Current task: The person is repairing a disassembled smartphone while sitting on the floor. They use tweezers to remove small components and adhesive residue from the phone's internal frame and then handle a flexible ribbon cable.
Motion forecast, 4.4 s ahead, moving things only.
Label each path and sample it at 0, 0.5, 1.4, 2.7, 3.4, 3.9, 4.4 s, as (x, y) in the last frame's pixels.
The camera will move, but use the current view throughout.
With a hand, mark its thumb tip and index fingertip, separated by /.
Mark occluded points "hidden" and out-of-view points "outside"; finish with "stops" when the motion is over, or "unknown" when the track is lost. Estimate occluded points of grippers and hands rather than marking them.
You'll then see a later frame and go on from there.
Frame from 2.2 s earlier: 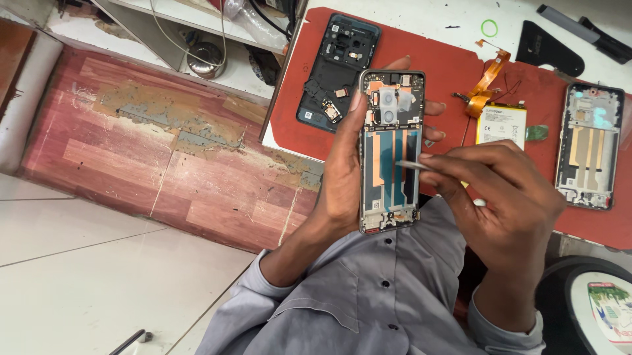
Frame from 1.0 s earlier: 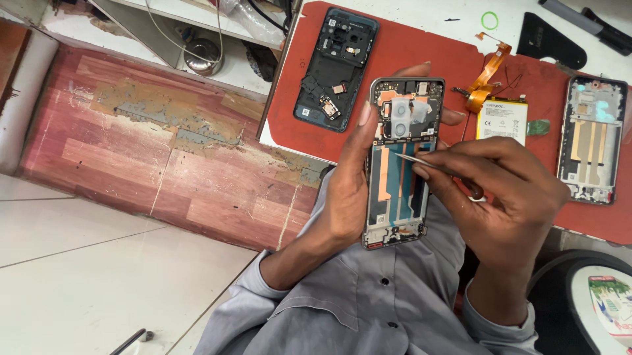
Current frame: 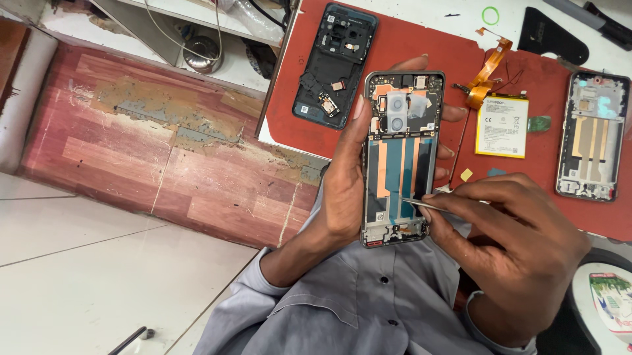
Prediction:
metal tweezers: (433, 207) (423, 202) (425, 199) (431, 212) (435, 202) (427, 204) (406, 194)
right hand: (427, 209)/(444, 189) (423, 205)/(436, 186) (425, 205)/(431, 187) (411, 223)/(422, 184) (426, 205)/(436, 188) (417, 214)/(428, 181) (406, 200)/(413, 183)

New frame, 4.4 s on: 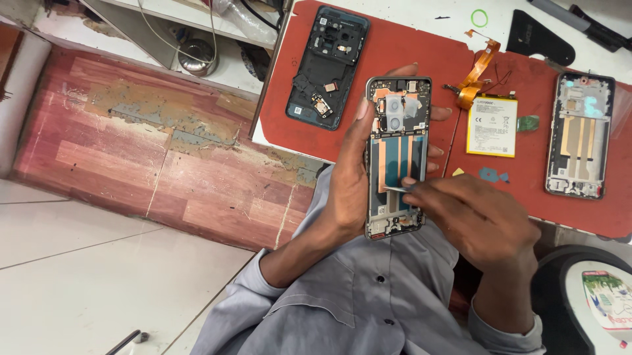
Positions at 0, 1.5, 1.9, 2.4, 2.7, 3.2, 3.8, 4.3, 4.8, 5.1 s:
metal tweezers: (405, 190) (608, 234) (456, 213) (426, 201) (425, 206) (425, 202) (423, 196) (420, 199) (426, 203) (419, 203)
left hand: (360, 103)/(406, 77) (350, 100)/(411, 83) (352, 95)/(404, 74) (355, 98)/(404, 71) (355, 99)/(400, 73) (350, 99)/(396, 73) (354, 96)/(398, 70) (364, 100)/(414, 77) (366, 98)/(419, 76) (369, 100)/(418, 79)
right hand: (405, 196)/(412, 180) (595, 169)/(595, 157) (454, 215)/(457, 197) (432, 206)/(440, 193) (432, 210)/(436, 197) (432, 208)/(438, 191) (430, 199)/(439, 188) (426, 204)/(432, 189) (421, 212)/(425, 186) (424, 207)/(428, 189)

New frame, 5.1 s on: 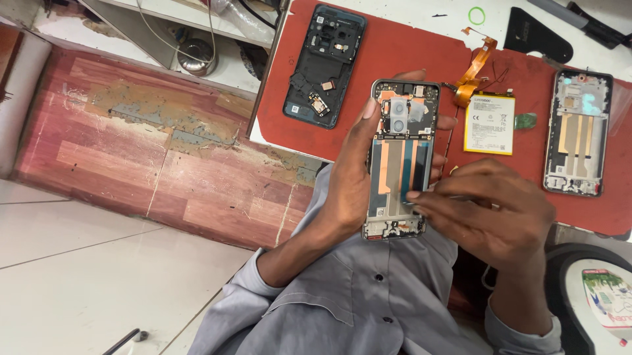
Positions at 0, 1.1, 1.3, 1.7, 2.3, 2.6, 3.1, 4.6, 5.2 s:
open phone chassis with circuit board and cameras: (400, 160) (405, 164) (407, 165) (419, 175) (412, 165) (411, 164) (404, 159) (408, 161) (411, 160)
metal tweezers: (417, 204) hidden hidden (424, 166) (421, 213) (416, 212) (408, 206) stops
left hand: (366, 102)/(416, 81) (368, 100)/(429, 86) (375, 101)/(434, 90) (393, 114)/(445, 112) (381, 103)/(437, 95) (381, 104)/(435, 91) (369, 105)/(418, 88) (375, 104)/(422, 88) (379, 106)/(428, 84)

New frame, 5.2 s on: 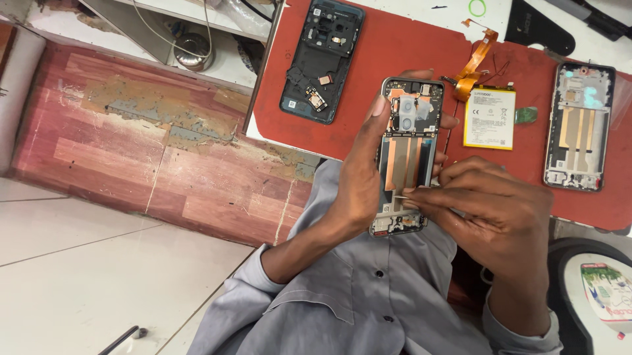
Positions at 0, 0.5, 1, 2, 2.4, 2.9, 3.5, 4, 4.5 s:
open phone chassis with circuit board and cameras: (407, 156) (407, 160) (412, 163) (409, 163) (406, 162) (409, 163) (424, 166) stops
metal tweezers: (407, 198) (408, 202) (402, 203) (424, 208) (414, 206) (412, 205) (416, 211) (422, 208) (410, 207)
left hand: (374, 101)/(423, 79) (378, 104)/(427, 89) (379, 107)/(428, 95) (377, 111)/(421, 93) (374, 109)/(419, 91) (378, 111)/(420, 89) (394, 111)/(440, 89) (387, 110)/(436, 87) (389, 112)/(434, 87)
right hand: (414, 205)/(416, 184) (413, 206)/(415, 188) (406, 210)/(411, 191) (415, 210)/(424, 192) (411, 210)/(417, 190) (413, 211)/(420, 194) (420, 215)/(429, 198) (420, 214)/(430, 193) (413, 217)/(418, 195)

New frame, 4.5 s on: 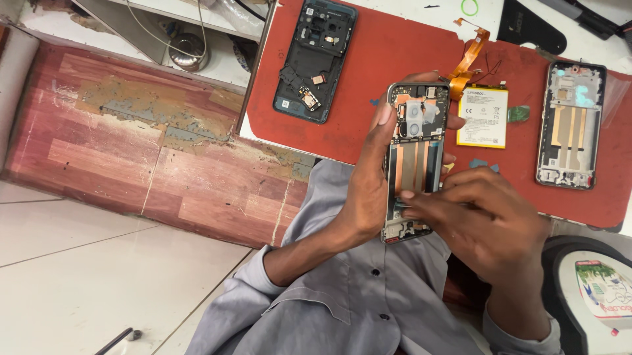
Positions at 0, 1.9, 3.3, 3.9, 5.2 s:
open phone chassis with circuit board and cameras: (416, 162) (382, 145) (354, 178) (348, 188) (344, 190)
metal tweezers: (407, 205) hidden (418, 182) (416, 183) (435, 182)
left hand: (385, 110)/(430, 84) (321, 99)/(374, 64) (296, 245)/(358, 106) (294, 254)/(348, 123) (290, 255)/(338, 132)
right hand: (411, 215)/(415, 193) outside (419, 191)/(432, 180) (416, 190)/(427, 182) (413, 192)/(429, 181)

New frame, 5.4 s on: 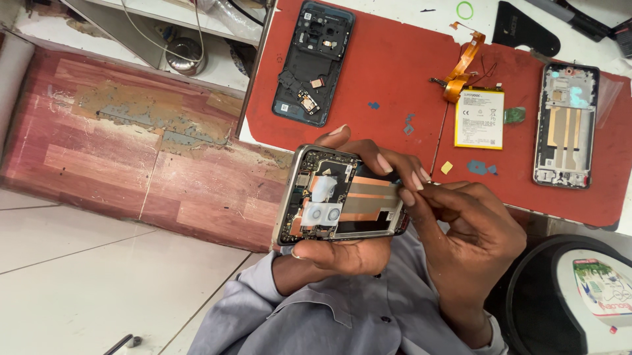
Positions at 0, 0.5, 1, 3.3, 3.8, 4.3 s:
open phone chassis with circuit board and cameras: (343, 196) (349, 200) (353, 188) (367, 168) (320, 145) (335, 170)
metal tweezers: (433, 183) (429, 181) (405, 178) hidden hidden hidden
long blue film strip: (377, 175) (377, 175) (390, 172) hidden hidden (449, 87)
left hand: (290, 261)/(335, 135) (306, 261)/(353, 135) (320, 249)/(363, 125) (356, 133)/(396, 138) (294, 117)/(348, 113) (334, 127)/(354, 119)

